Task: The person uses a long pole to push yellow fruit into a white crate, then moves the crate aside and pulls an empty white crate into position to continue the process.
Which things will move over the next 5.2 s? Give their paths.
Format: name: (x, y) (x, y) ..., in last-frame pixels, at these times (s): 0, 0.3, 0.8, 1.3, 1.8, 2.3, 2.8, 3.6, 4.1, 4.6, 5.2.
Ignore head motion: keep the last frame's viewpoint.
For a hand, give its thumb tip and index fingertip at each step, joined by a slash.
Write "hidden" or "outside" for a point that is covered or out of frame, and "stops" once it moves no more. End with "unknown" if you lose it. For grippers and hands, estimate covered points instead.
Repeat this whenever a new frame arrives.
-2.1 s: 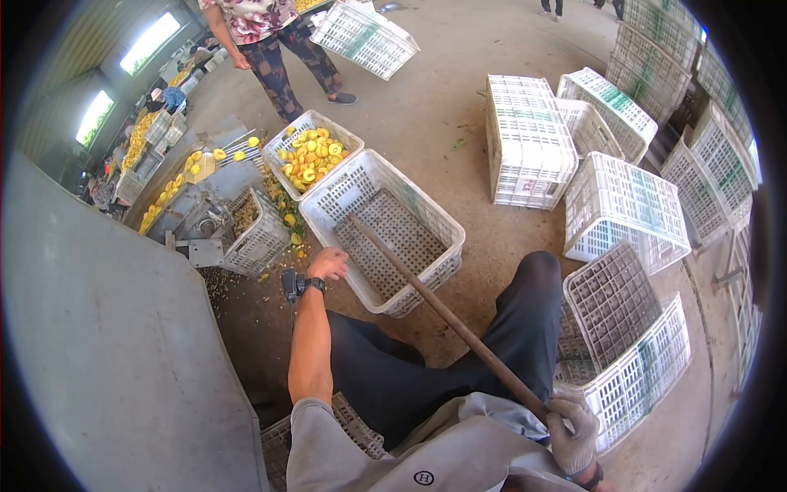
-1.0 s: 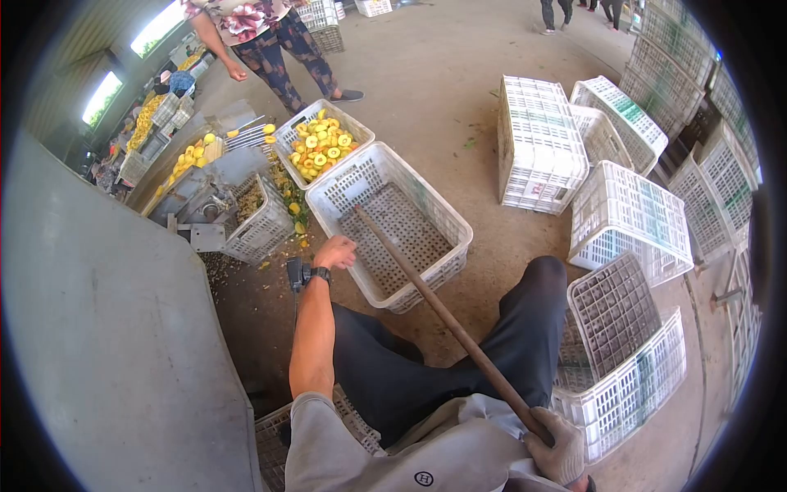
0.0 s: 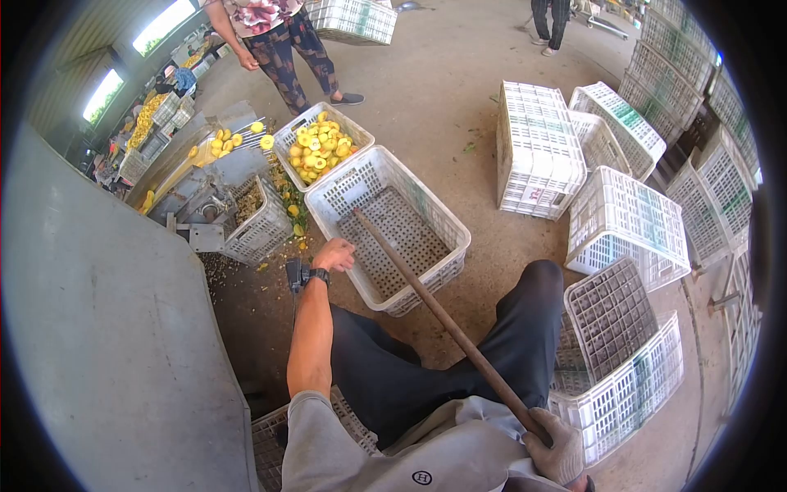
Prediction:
long wooden pole: (450, 323) (450, 323) (449, 322) (450, 323) (450, 322) (451, 322) (451, 322) (450, 320) (435, 306) (432, 285) (436, 288)
right hand: (533, 438)/(537, 413) (533, 437)/(538, 411) (531, 437)/(537, 412) (532, 436)/(538, 411) (532, 436)/(538, 412) (533, 436)/(539, 412) (535, 434)/(540, 410) (536, 432)/(542, 409) (526, 416)/(526, 388) (524, 387)/(530, 361) (526, 388)/(530, 362)

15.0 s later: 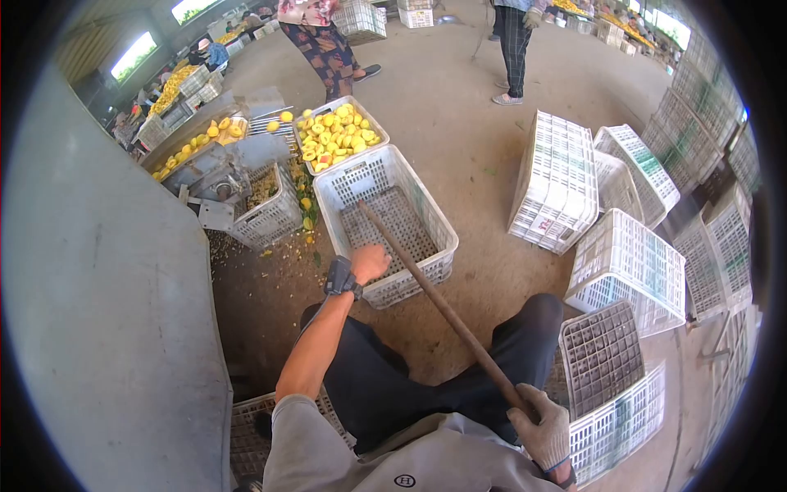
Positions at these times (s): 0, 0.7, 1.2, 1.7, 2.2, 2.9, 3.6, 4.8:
long wooden pole: (445, 307) (434, 295) (428, 273) (405, 239) (395, 217) (376, 234) (378, 234) (393, 228)
white plastic crate: (385, 225) (385, 225) (380, 218) (362, 200) (346, 188) (344, 189) (344, 187) (333, 174)
left hand: (390, 259)/(376, 262) (426, 275)/(436, 284) (423, 260)/(432, 269) (410, 233)/(421, 241) (412, 214)/(420, 224) (396, 230)/(399, 242) (398, 234)/(402, 247) (412, 250)/(421, 260)
right hand: (515, 416)/(523, 390) (513, 407)/(516, 383) (512, 388)/(518, 365) (473, 314)/(479, 295) (457, 275)/(461, 259) (424, 314)/(422, 292) (424, 331)/(433, 310) (437, 317)/(440, 294)

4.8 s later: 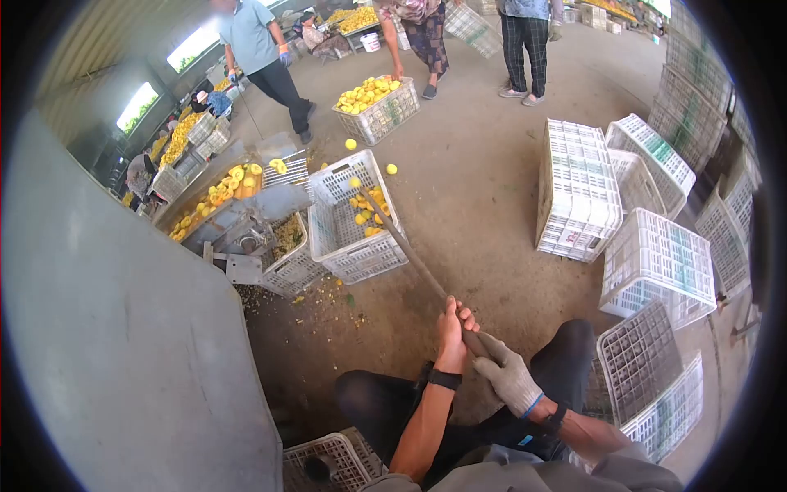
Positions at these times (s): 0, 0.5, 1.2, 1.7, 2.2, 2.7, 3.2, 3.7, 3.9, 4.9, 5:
long wooden pole: (428, 277) (441, 271) (585, 315) (671, 295) (687, 273) (682, 254) (679, 242) (678, 244) (679, 248) (673, 251) (672, 251)
white plastic crate: (357, 218) (370, 201) (352, 202) stops
white plastic crate with green stripe: (578, 189) (578, 189) (578, 189) (578, 189) (578, 189) (578, 189) (571, 186) (520, 177) (491, 195) (438, 269) (439, 271)
left hand: (449, 294)/(458, 303) (464, 287)/(466, 293) (566, 282)/(567, 296) (623, 273)/(612, 265) (602, 238)/(598, 220) (624, 225)/(623, 203) (618, 219)/(614, 197) (541, 207)/(543, 199) (512, 240)/(515, 217) (385, 312)/(377, 302) (386, 317)/(377, 309)
right hand: (482, 362)/(482, 337) (484, 348)/(486, 317) (636, 421)/(643, 401) (651, 416)/(660, 409) (676, 367)/(695, 353) (685, 347)/(696, 338) (683, 349)/(692, 341) (684, 351)/(691, 345) (684, 353)/(691, 347) (681, 365)/(686, 359) (683, 367)/(687, 362)

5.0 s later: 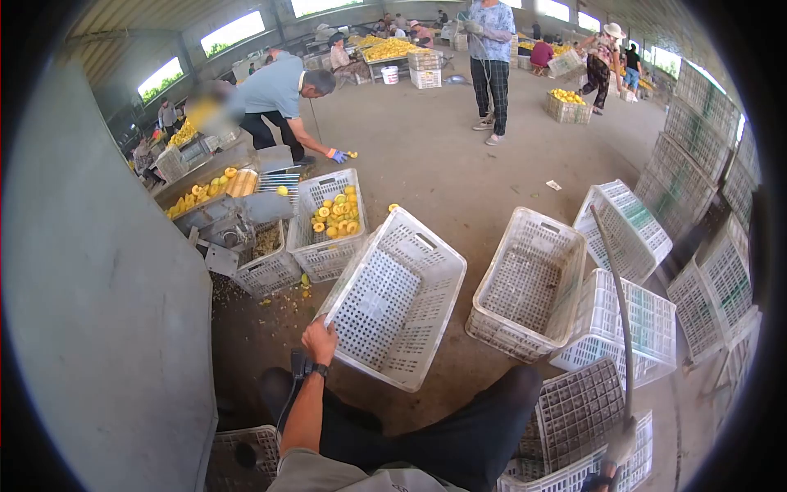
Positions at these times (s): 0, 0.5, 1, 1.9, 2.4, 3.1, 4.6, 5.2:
long wooden pole: (625, 310) (526, 275) (386, 315) (349, 291) (369, 277) (443, 333) (422, 363) (427, 353)
white plastic crate with green stripe: (392, 298) (383, 311) (376, 308) (376, 308) (376, 308) (376, 308) (349, 300) (347, 299)
left hand: (332, 325)/(326, 317) (337, 364)/(329, 362) (428, 344)/(437, 353) (362, 303)/(367, 312) (396, 295)/(403, 305) (444, 312)/(457, 320) (433, 356)/(439, 362) (443, 355)/(452, 363)
right hand: (625, 423)/(631, 418) (578, 422)/(583, 405) (442, 412)/(446, 391) (354, 357)/(363, 343) (388, 340)/(396, 323) outside/(563, 462) (504, 479)/(512, 454) (540, 468)/(547, 444)

